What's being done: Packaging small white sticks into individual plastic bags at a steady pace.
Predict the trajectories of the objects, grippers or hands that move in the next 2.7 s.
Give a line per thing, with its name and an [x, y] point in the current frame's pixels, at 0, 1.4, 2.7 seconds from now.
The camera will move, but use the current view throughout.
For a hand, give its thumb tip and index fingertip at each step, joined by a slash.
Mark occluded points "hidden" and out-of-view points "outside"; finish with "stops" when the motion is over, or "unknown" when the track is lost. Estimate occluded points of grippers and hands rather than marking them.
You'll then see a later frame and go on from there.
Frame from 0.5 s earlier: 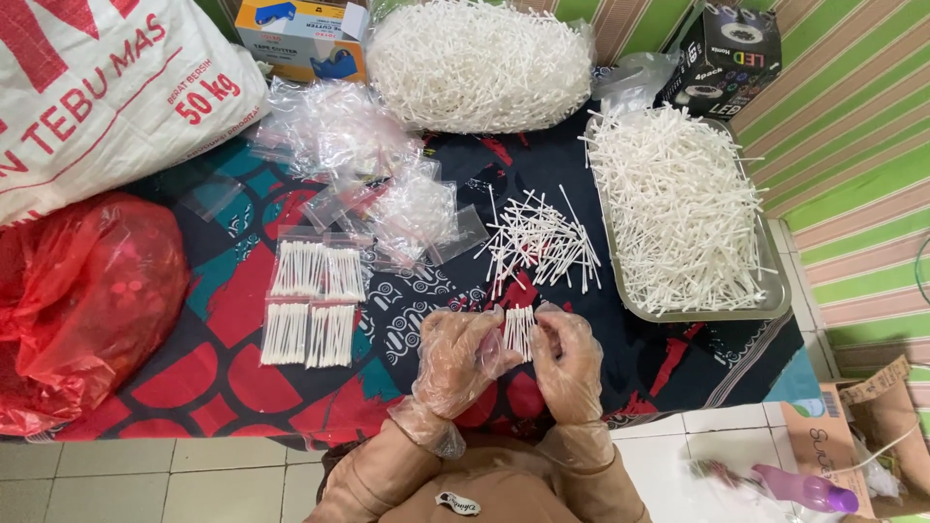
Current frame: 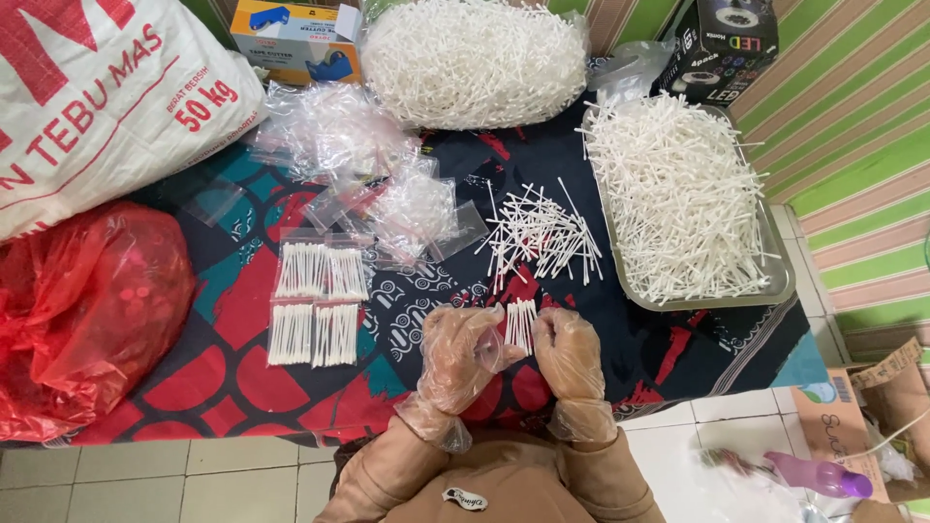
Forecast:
left hand: [523, 350]/[500, 317] [547, 360]/[520, 313] [546, 356]/[520, 317]
right hand: [537, 324]/[539, 321] [549, 323]/[553, 314] [567, 322]/[589, 292]

